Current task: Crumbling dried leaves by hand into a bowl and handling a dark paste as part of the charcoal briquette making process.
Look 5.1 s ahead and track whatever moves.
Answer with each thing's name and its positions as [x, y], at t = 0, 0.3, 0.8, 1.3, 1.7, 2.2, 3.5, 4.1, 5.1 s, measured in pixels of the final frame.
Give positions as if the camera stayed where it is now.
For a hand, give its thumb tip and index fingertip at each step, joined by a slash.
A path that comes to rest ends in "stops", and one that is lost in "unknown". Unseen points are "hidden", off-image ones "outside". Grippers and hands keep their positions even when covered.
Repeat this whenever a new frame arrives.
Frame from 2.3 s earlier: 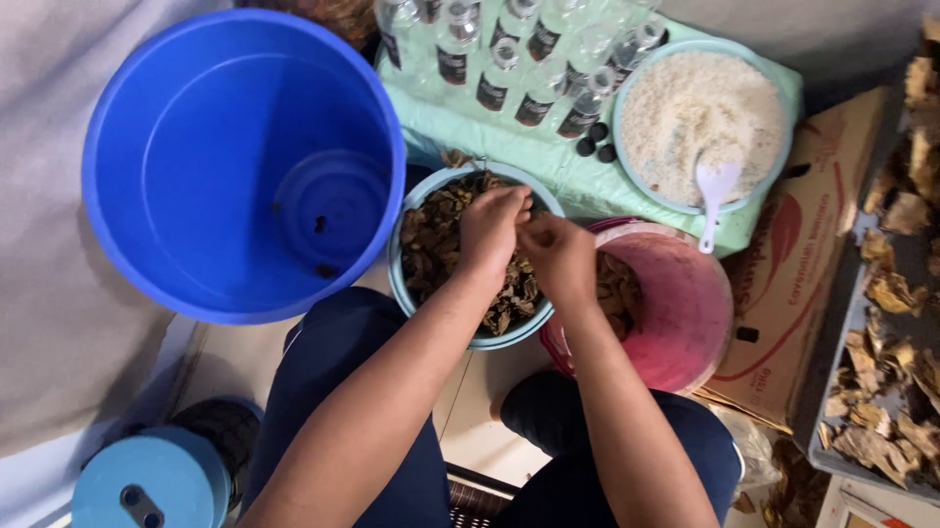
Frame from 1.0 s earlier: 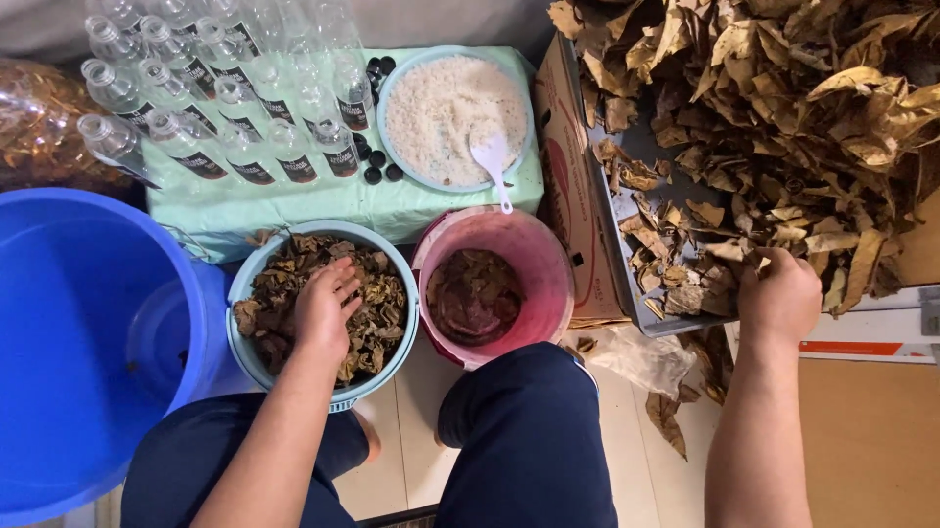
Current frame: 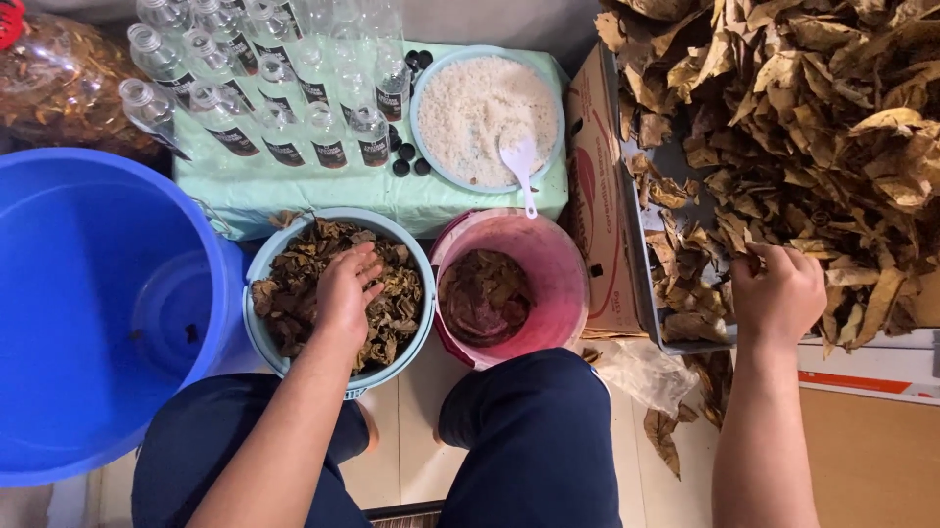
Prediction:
handful of dried brown leaves: [749, 255] [616, 214] [358, 260] [348, 248] [347, 235] hidden hidden hidden hidden
left hand: [359, 258]/[373, 245] [372, 250]/[387, 241] [323, 207]/[362, 219] [296, 195]/[303, 208] [354, 229]/[334, 193] [291, 208]/[318, 190] [351, 227]/[367, 195] [299, 200]/[320, 187] [353, 311]/[358, 329]
right hand: [749, 259]/[754, 244] [624, 231]/[624, 213] [352, 263]/[345, 259] [341, 256]/[329, 239] [347, 243]/[333, 193] [340, 227]/[330, 197] [362, 211]/[349, 154] [334, 247]/[323, 200] [375, 339]/[383, 351]

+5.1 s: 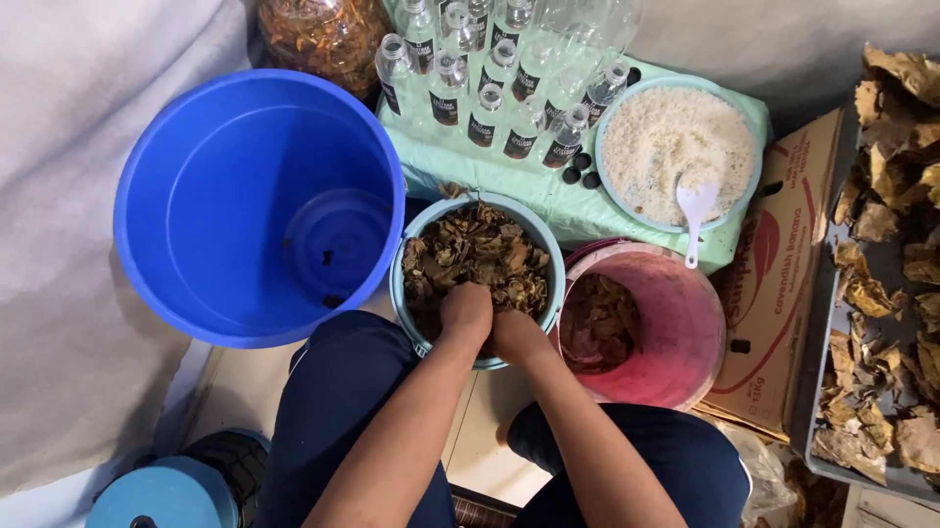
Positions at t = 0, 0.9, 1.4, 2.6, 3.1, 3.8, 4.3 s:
handful of dried brown leaves: hidden hidden [910, 443] [867, 372] [863, 362] [548, 271] [479, 248]
left hand: [478, 295]/[476, 313] [491, 296]/[486, 299] [519, 303]/[511, 306] [700, 339]/[710, 342] [724, 340]/[725, 357] [549, 222]/[560, 245] [449, 197]/[461, 230]
right hand: [492, 330]/[493, 344] [575, 278]/[577, 277] [879, 435]/[929, 446] [831, 387]/[841, 375] [862, 382]/[857, 367] [551, 276]/[554, 282] [498, 253]/[490, 244]

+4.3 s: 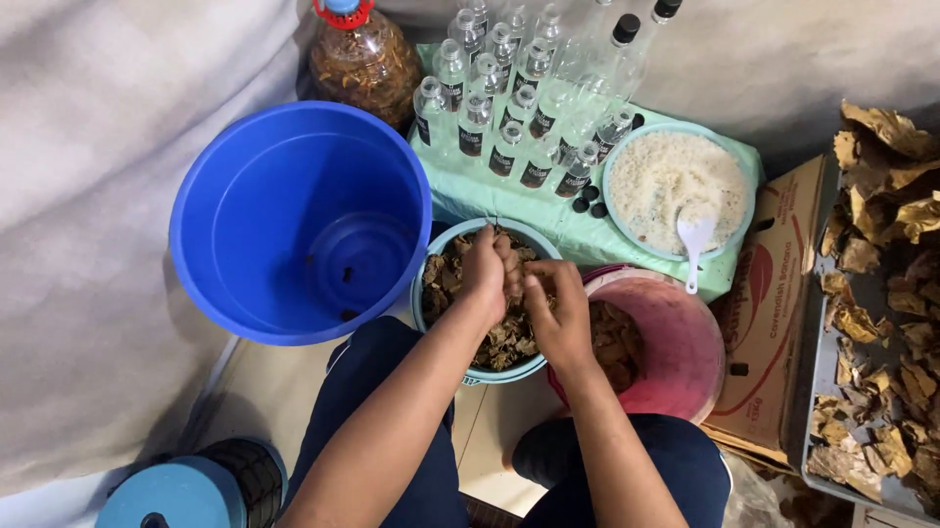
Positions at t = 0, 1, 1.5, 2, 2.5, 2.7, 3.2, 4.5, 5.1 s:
handful of dried brown leaves: hidden hidden hidden hidden hidden hidden hidden [830, 324] [626, 314]
left hand: [484, 225]/[496, 255] [506, 247]/[510, 233] [483, 246]/[483, 234] [490, 231]/[494, 229] [497, 239]/[490, 239] [505, 246]/[504, 239] [511, 271]/[521, 291] [617, 329]/[618, 332] [628, 276]/[622, 283]
right hand: [535, 278]/[526, 269] [521, 292]/[518, 277] [556, 273]/[542, 242] [526, 290]/[522, 247] [496, 301]/[491, 278] [490, 306]/[487, 286] [581, 293]/[594, 272] [844, 341]/[838, 323] [635, 328]/[630, 323]

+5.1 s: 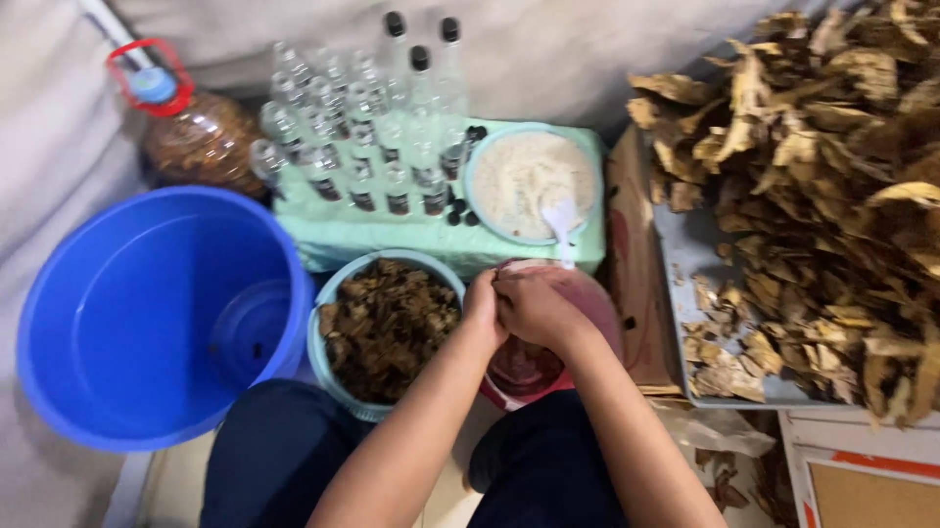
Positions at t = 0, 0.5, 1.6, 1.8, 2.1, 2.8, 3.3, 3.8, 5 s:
handful of dried brown leaves: [499, 298] [391, 292] [400, 294] [410, 298] hidden hidden hidden hidden hidden
left hand: [495, 265]/[495, 272] [385, 270]/[399, 267] [393, 275]/[398, 267] [404, 287]/[402, 258] [410, 274]/[415, 248] [400, 272]/[422, 267] [368, 262]/[366, 263] [374, 287]/[386, 284] [554, 351]/[565, 354]
right hand: [501, 306]/[498, 304] [389, 294]/[383, 276] [409, 278]/[390, 251] [402, 281]/[387, 251] [400, 283]/[389, 254] [400, 286]/[397, 255] [368, 308]/[371, 276] [403, 315]/[409, 320] [783, 361]/[802, 340]

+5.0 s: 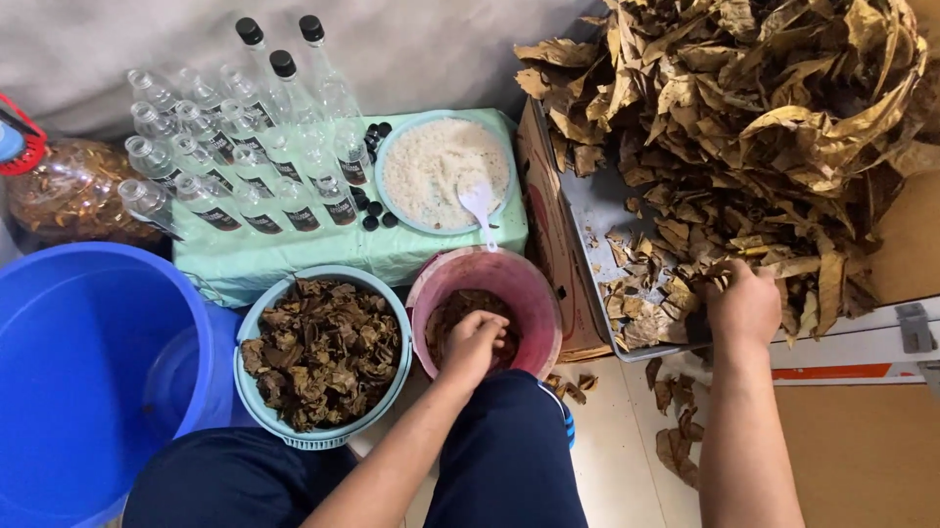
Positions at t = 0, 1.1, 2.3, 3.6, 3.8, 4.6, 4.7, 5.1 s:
handful of dried brown leaves: [715, 279] [707, 289] [718, 267] [374, 282] [325, 303] hidden hidden hidden
left hand: [494, 325]/[507, 326] [572, 280]/[581, 282] [559, 290]/[572, 307] [353, 249]/[375, 257] [285, 270]/[318, 278] [285, 286]/[297, 267] [278, 280]/[297, 266] [286, 274]/[310, 265]
right hand: [712, 290]/[726, 266] [692, 293]/[693, 273] [714, 269]/[718, 262] [371, 289]/[356, 283] [312, 284]/[301, 281] [346, 276]/[335, 245] [329, 293]/[319, 263] [309, 295]/[300, 260]

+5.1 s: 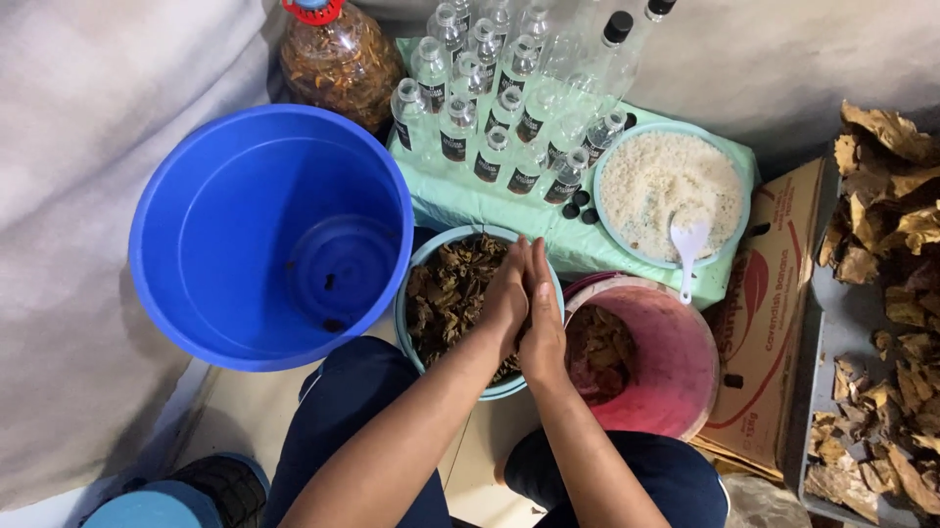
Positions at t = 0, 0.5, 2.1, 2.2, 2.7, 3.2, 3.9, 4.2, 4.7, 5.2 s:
left hand: [509, 239]/[519, 235] [491, 232]/[500, 224] [516, 226]/[520, 210] [516, 229]/[519, 213] [515, 243]/[521, 235] [475, 337]/[483, 307] [476, 328]/[474, 283] [476, 335]/[470, 285] [482, 337]/[471, 289] [495, 310]/[476, 298]
right hand: [545, 283]/[543, 238] [523, 282]/[516, 249] [544, 271]/[541, 242] [534, 282]/[526, 250] [541, 271]/[535, 258] [500, 334]/[497, 303] [493, 326]/[501, 293] [489, 331]/[499, 305] [489, 332]/[498, 304] [507, 320]/[511, 316]

